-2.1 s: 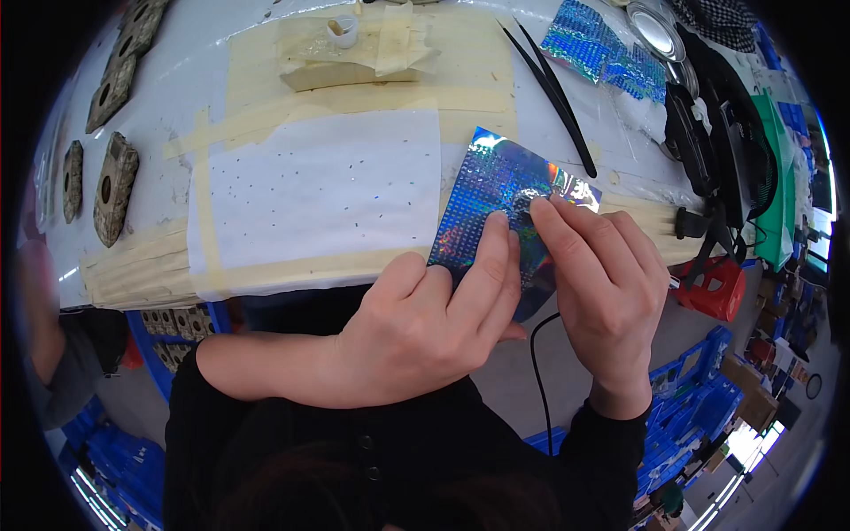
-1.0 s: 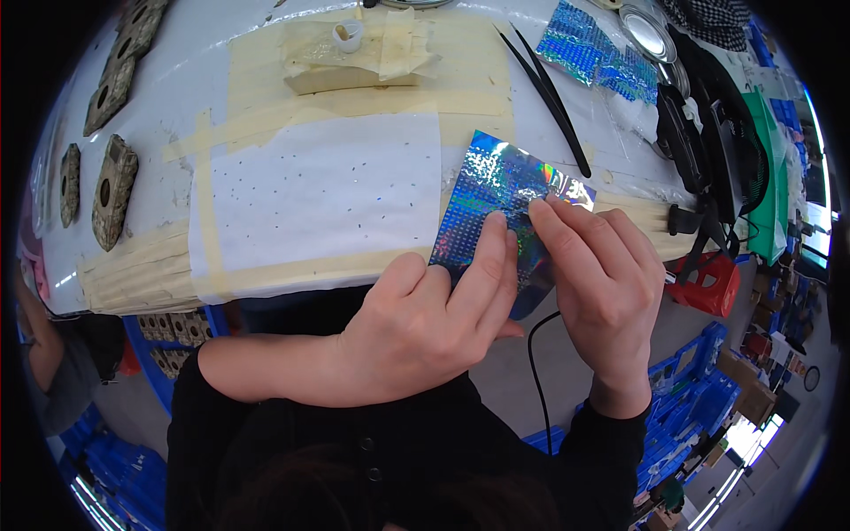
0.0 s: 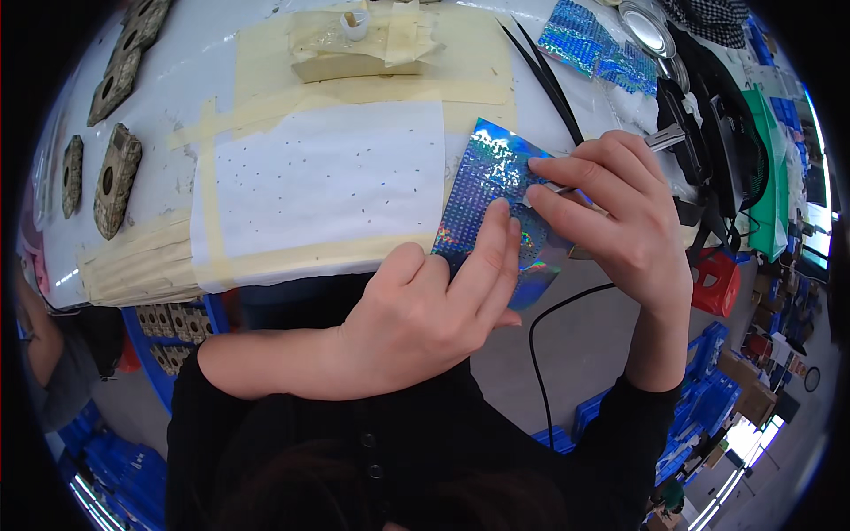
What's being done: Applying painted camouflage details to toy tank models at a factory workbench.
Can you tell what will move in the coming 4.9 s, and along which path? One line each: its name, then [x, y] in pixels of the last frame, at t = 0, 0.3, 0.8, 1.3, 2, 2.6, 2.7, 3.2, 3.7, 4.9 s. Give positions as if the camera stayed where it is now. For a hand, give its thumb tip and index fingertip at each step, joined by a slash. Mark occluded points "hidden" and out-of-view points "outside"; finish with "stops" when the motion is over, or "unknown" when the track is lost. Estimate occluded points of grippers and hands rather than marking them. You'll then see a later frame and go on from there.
blue holographic sticker sheet: [502, 198] [501, 197] [500, 197] [499, 194] [498, 194] [497, 194] [497, 194] [496, 194] [496, 195] [524, 202]
silver and black craft knife: [657, 142] [655, 138] [652, 134] [646, 118] [637, 106] [632, 97] [631, 94] [620, 84] [619, 84] [629, 139]
right hand: [564, 211]/[555, 193] [564, 218]/[549, 190] [565, 209]/[549, 190] [563, 206]/[550, 189] [565, 211]/[551, 187] [562, 210]/[550, 190] [561, 212]/[552, 190] [562, 212]/[553, 187] [565, 214]/[553, 185] [635, 146]/[635, 135]

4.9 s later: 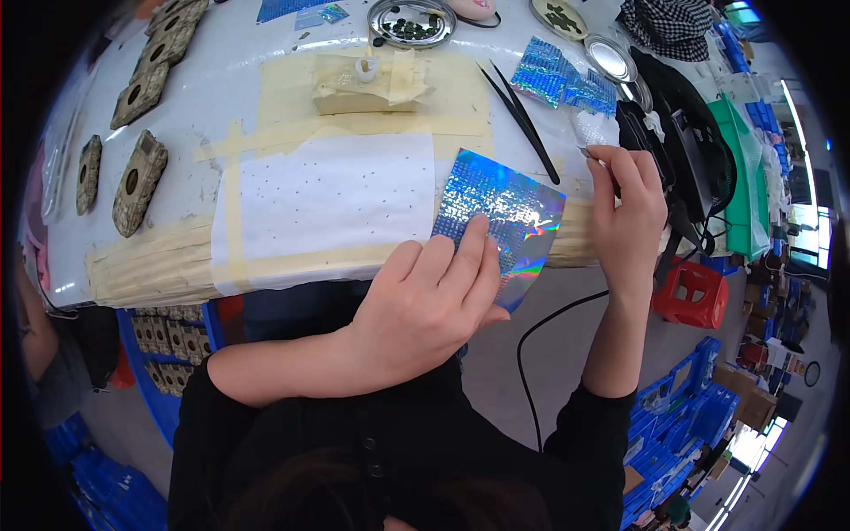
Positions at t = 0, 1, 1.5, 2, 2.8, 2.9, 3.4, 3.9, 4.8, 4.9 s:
blue holographic sticker sheet: [502, 218] [500, 218] [496, 212] [491, 209] [492, 211] [491, 210] [464, 222] [470, 216] [494, 213] [493, 213]
black tweezers: [525, 123] [695, 223] [580, 246] [582, 231] [585, 229] [587, 226] [512, 177] [525, 184] [564, 304] [559, 312]
silver and black craft knife: [590, 157] [595, 183] stops
left hand: [485, 309]/[482, 248] [486, 309]/[483, 246] [492, 307]/[479, 246] [505, 304]/[478, 247] [502, 303]/[479, 249] [500, 302]/[480, 249] [493, 298]/[480, 273] [494, 298]/[481, 266] [498, 300]/[475, 249] [497, 301]/[474, 249]
right hand: [597, 163]/[597, 153] [722, 260]/[690, 195] [540, 243]/[546, 206] [537, 221]/[538, 210] [541, 218]/[542, 209] [541, 218]/[542, 208] [444, 183]/[451, 181] [470, 184]/[472, 174] [498, 269]/[519, 240] [491, 274]/[514, 246]

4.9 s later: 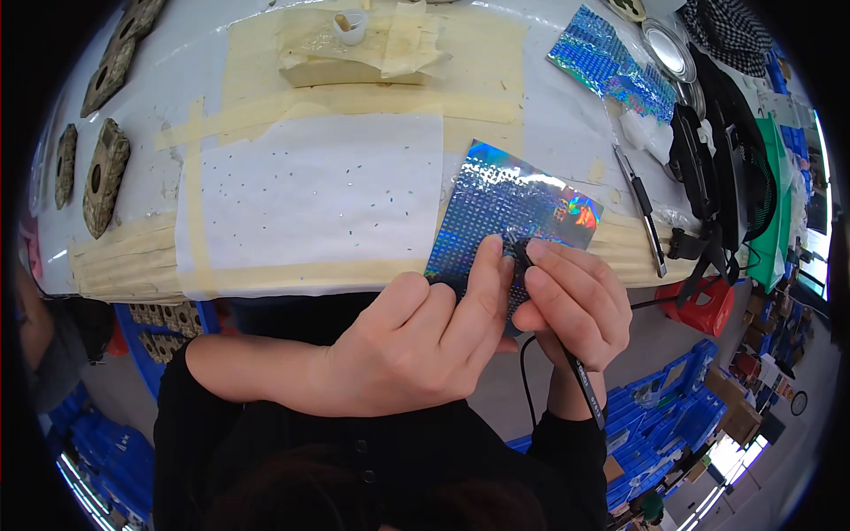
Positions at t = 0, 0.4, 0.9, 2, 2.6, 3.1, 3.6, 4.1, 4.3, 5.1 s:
blue holographic sticker sheet: [513, 219] [512, 218] [509, 217] [498, 194] [498, 189] [505, 230] [507, 229] [507, 226] [515, 231] [511, 235]
black tweezers: [571, 353] [561, 355] [566, 352] [525, 323] [533, 304] [585, 336] [566, 347] [632, 368] [645, 365] [665, 410]
left hand: [503, 324]/[484, 263] [506, 327]/[484, 266] [504, 325]/[485, 264] [451, 330]/[449, 314] [467, 329]/[456, 306] [473, 324]/[472, 281] [474, 320]/[468, 278] [486, 319]/[475, 273] stops
right hand: [500, 302]/[533, 273] [496, 300]/[526, 275] [499, 300]/[530, 271] [440, 276]/[456, 253] [442, 273]/[459, 243] [527, 332]/[561, 284] [505, 321]/[537, 289] [581, 420]/[610, 367] outside/[651, 481] outside

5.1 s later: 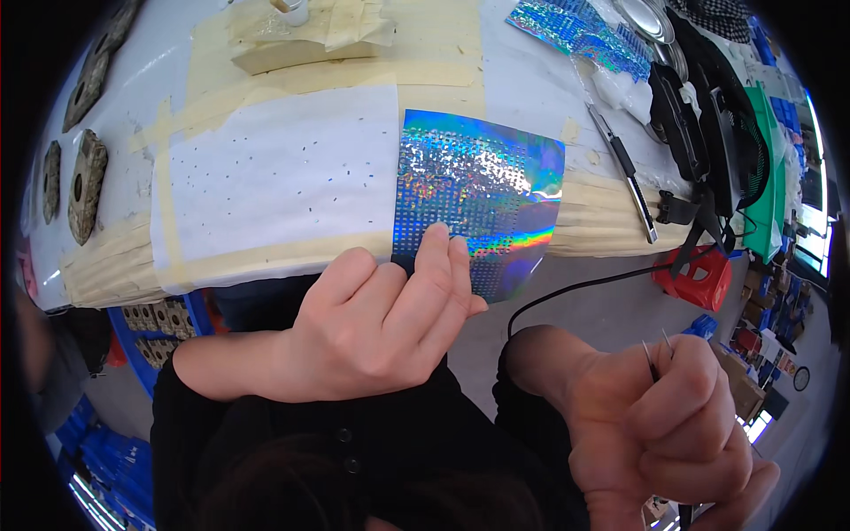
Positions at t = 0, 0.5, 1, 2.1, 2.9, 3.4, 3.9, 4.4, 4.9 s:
blue holographic sticker sheet: [477, 199] [479, 194] [478, 193] [496, 181] [505, 179] [639, 82] [530, 8] stops
black tweezers: [664, 385] [667, 254] [540, 117] [540, 117] [552, 61] [771, 267] [737, 286] [760, 280] [659, 344]
camouflage toy tank hull: [86, 186] [86, 186] [86, 186] [86, 186] [86, 186] [86, 186] [86, 186] [93, 165] [87, 133]
left hand: [464, 295]/[450, 243] [474, 289]/[466, 240] [483, 286]/[469, 237] [472, 297]/[500, 240] [466, 280]/[486, 235] [573, 174]/[598, 98] [328, 278]/[269, 180] [103, 184]/[68, 125] unknown
right hand: outside/[689, 526] [734, 306]/[633, 205] [633, 130]/[639, 94] [617, 129]/[618, 95] [584, 101]/[592, 90] [773, 272]/[769, 236] [758, 303]/[791, 257] [772, 369]/[775, 246] [716, 319]/[645, 260]

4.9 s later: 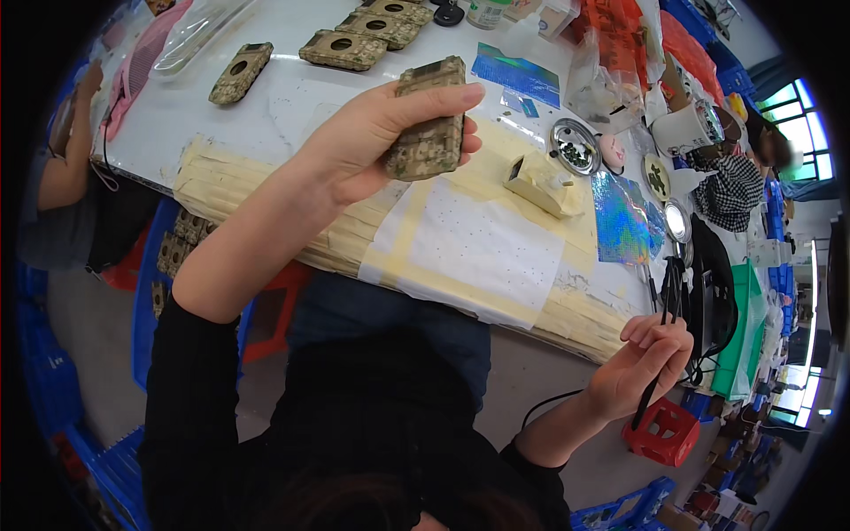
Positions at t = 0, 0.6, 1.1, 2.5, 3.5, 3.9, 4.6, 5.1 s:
black tweezers: [659, 358] [646, 292] [599, 234] [587, 222] [595, 260] [547, 274] stops
camouflage toy tank hull: [428, 119] [486, 133] [480, 156] [489, 171] [463, 124] hidden hidden hidden
small wooden glue pick: [561, 180] [561, 180] [561, 180] [530, 179] [563, 177] stops
left hand: [467, 93]/[465, 107] [454, 85]/[493, 111] [452, 103]/[488, 125] [473, 112]/[496, 135] [431, 81]/[465, 99] unknown
right hand: [678, 346]/[653, 336] [645, 257]/[638, 261] [572, 197]/[588, 186] [538, 186]/[554, 179] [579, 263]/[614, 201] [507, 267]/[520, 254] [499, 264]/[510, 262] [501, 262]/[511, 261]

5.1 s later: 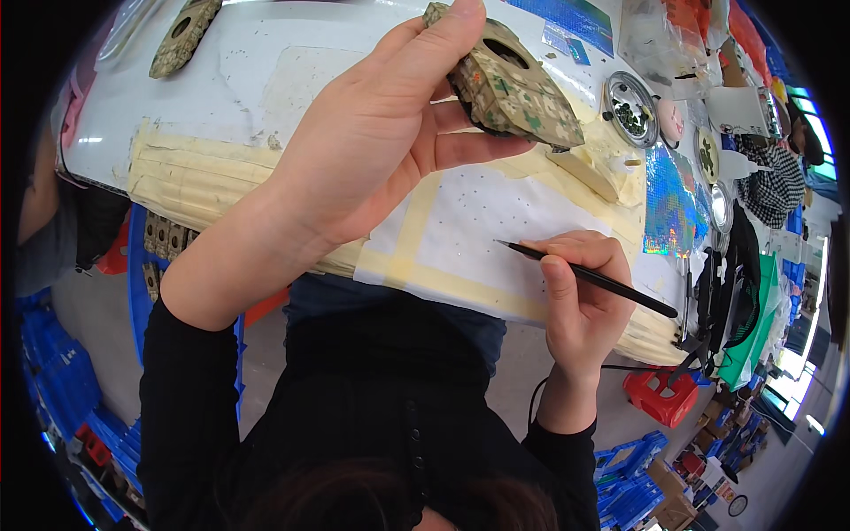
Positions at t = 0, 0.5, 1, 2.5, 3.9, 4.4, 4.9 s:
black tweezers: [591, 276] [589, 276] [589, 275] [680, 295] [687, 238] stops
camouflage toy tank hull: hidden hidden [510, 79] [516, 105] [508, 115] stops
right hand: [537, 257]/[550, 257] [535, 258]/[547, 255] [534, 258]/[548, 254] [654, 272]/[663, 262] [604, 191]/[626, 181] stops

